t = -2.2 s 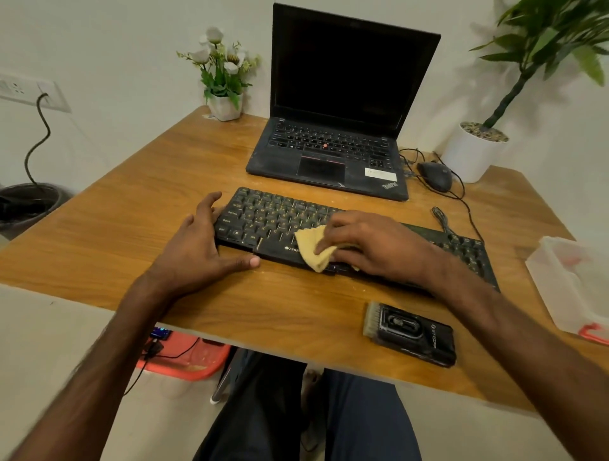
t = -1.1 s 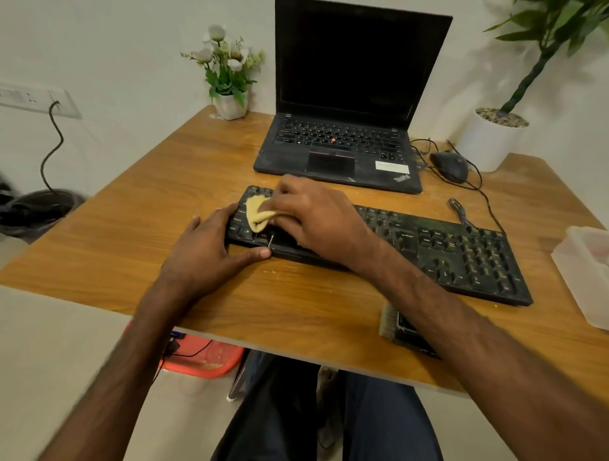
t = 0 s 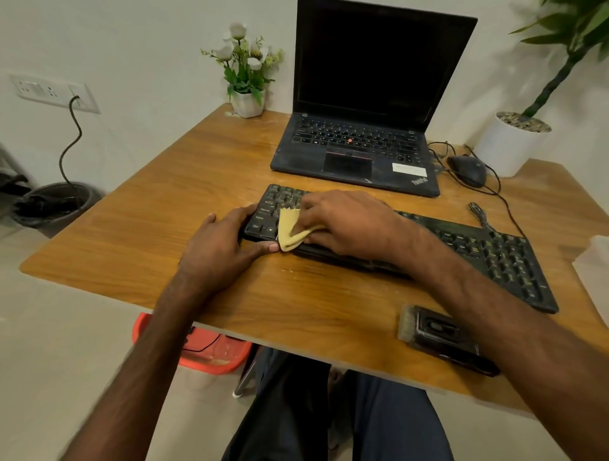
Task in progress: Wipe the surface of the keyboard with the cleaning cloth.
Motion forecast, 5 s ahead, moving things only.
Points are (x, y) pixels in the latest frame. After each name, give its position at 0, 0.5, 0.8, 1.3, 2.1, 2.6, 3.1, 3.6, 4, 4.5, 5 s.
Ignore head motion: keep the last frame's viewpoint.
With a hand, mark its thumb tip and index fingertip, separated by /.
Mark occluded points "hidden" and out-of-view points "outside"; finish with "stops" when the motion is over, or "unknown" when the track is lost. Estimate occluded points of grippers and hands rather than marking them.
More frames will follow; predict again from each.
yellow cleaning cloth: (293, 229) (282, 210) (292, 210) (295, 183) (307, 210) (303, 216) (307, 199) (280, 215) (291, 208) (313, 195) (285, 206)
black external keyboard: (396, 244) (409, 243) (416, 245) (400, 248) (398, 248) stops
left hand: (278, 241)/(254, 198) (270, 232)/(262, 206) (294, 245)/(262, 195) (283, 266)/(283, 171) (280, 265)/(272, 176) (280, 265)/(272, 178) (280, 264)/(273, 179) stops
right hand: (299, 237)/(288, 228) (292, 217)/(282, 210) (304, 219)/(295, 209) (302, 178)/(297, 162) (315, 220)/(305, 206) (318, 228)/(306, 218) (307, 200)/(301, 187) (297, 228)/(282, 217) (306, 214)/(292, 209) (322, 202)/(313, 189) (297, 212)/(287, 202)

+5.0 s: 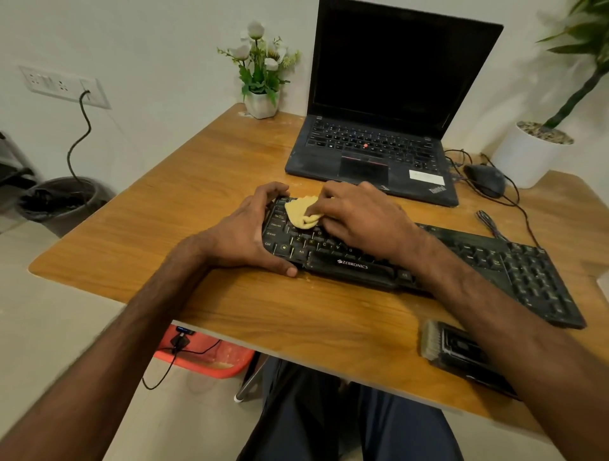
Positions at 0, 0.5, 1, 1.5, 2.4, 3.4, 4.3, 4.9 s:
yellow cleaning cloth: (304, 212) (289, 222) (288, 221) (266, 233) (289, 237) (321, 225) (411, 242) (434, 275)
left hand: (296, 273)/(291, 187) (292, 273)/(289, 185) (292, 272)/(289, 184) (273, 276)/(285, 181) (277, 274)/(286, 190) (276, 273)/(287, 203) (283, 282)/(295, 204) (296, 276)/(299, 197)
right hand: (316, 219)/(305, 208) (303, 229)/(285, 218) (311, 231)/(291, 222) (278, 241)/(261, 234) (315, 250)/(293, 234) (322, 234)/(317, 218) (416, 244)/(405, 228) (455, 298)/(434, 279)

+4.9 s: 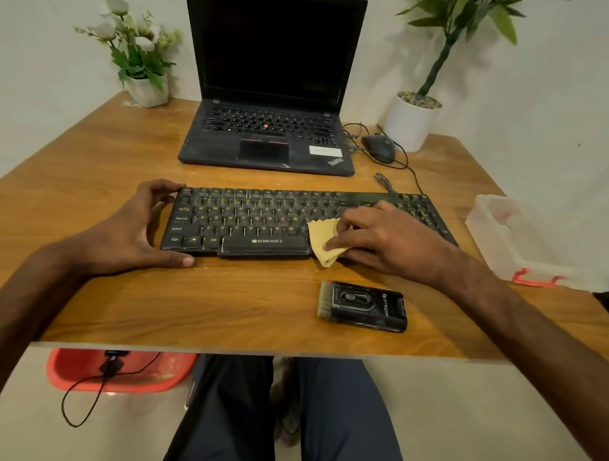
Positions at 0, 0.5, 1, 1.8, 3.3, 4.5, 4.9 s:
yellow cleaning cloth: (326, 240) (365, 212) (289, 211) (281, 200) (274, 213) (280, 199) (265, 196)
left hand: (187, 266)/(186, 184) (187, 265)/(185, 180) (191, 264)/(183, 176) (193, 265)/(187, 183) (210, 261)/(191, 175) (206, 262)/(189, 178) (206, 262)/(186, 171)
right hand: (346, 257)/(328, 244) (358, 196)/(351, 178) (303, 221)/(292, 212) (295, 205)/(281, 191) (279, 223)/(273, 205) (280, 201)/(271, 186) (263, 197)/(252, 180)

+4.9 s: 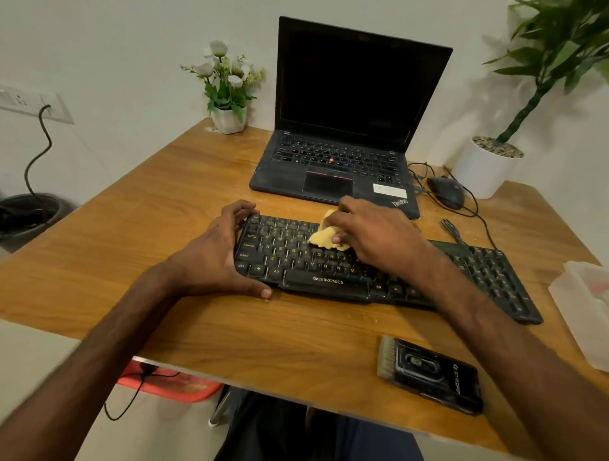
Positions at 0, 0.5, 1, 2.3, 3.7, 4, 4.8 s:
yellow cleaning cloth: (329, 234) (267, 228) (303, 233) (314, 202) (331, 211) (375, 233) (402, 242)
right hand: (328, 235)/(319, 216) (269, 225)/(259, 206) (308, 234)/(302, 218) (328, 218)/(312, 204) (342, 230)/(328, 214) (391, 251)/(371, 239) (416, 257)/(397, 247)

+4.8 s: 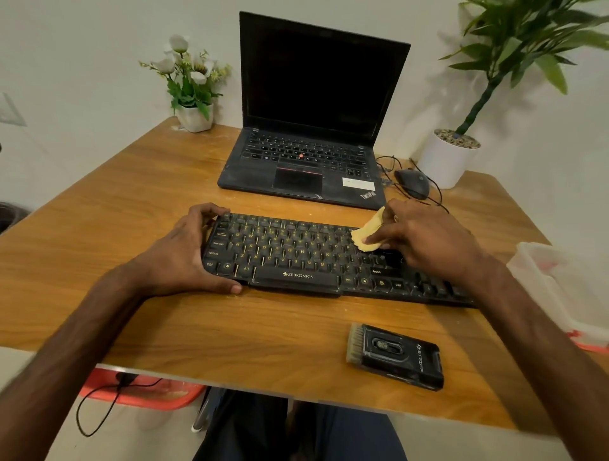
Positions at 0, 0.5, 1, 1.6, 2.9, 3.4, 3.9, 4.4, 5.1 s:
yellow cleaning cloth: (369, 232) (387, 234) (364, 229) (254, 209) (230, 210) (239, 215) (249, 221) (306, 219) (396, 230)
left hand: (236, 292)/(227, 208) (236, 292)/(227, 209) (236, 294)/(228, 206) (236, 293)/(219, 189) (238, 289)/(215, 186) (235, 288)/(207, 183) (233, 289)/(222, 195) (236, 289)/(224, 203) (235, 291)/(227, 205)
right hand: (383, 246)/(364, 238) (396, 254)/(382, 244) (361, 230)/(361, 215) (253, 210)/(247, 195) (221, 215)/(221, 200) (202, 228)/(198, 218) (244, 223)/(238, 203) (302, 226)/(298, 212) (390, 229)/(383, 222)

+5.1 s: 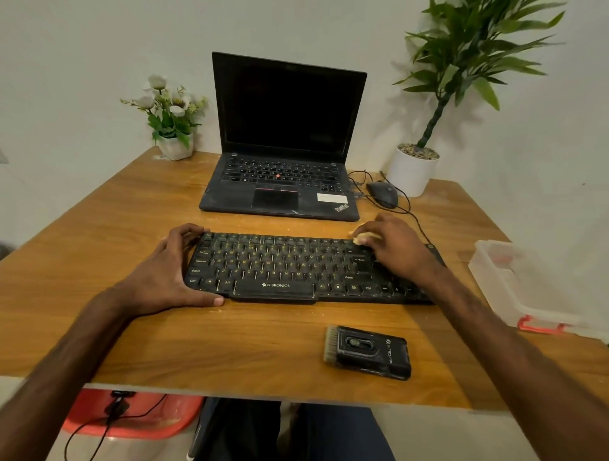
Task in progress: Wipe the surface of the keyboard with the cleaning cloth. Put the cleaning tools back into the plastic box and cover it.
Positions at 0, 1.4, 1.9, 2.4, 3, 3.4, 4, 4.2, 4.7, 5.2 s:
yellow cleaning cloth: (365, 238) (368, 263) (271, 280) (191, 265) (279, 264) (298, 251) (338, 247) (338, 257) (340, 262) (359, 261)
left hand: (218, 305)/(207, 226) (218, 308)/(208, 231) (220, 306)/(207, 229) (221, 305)/(203, 223) (222, 306)/(203, 227) (271, 256)/(258, 212) (335, 229)/(325, 227) (331, 229)/(323, 226) (335, 234)/(337, 222) (353, 214)/(357, 209)
right hand: (360, 237)/(354, 231) (365, 277)/(358, 257) (281, 295)/(267, 275) (198, 272)/(185, 253) (283, 262)/(271, 249) (306, 238)/(297, 223) (352, 227)/(352, 207) (353, 236)/(359, 212) (348, 234)/(356, 212) (372, 224)/(373, 219)

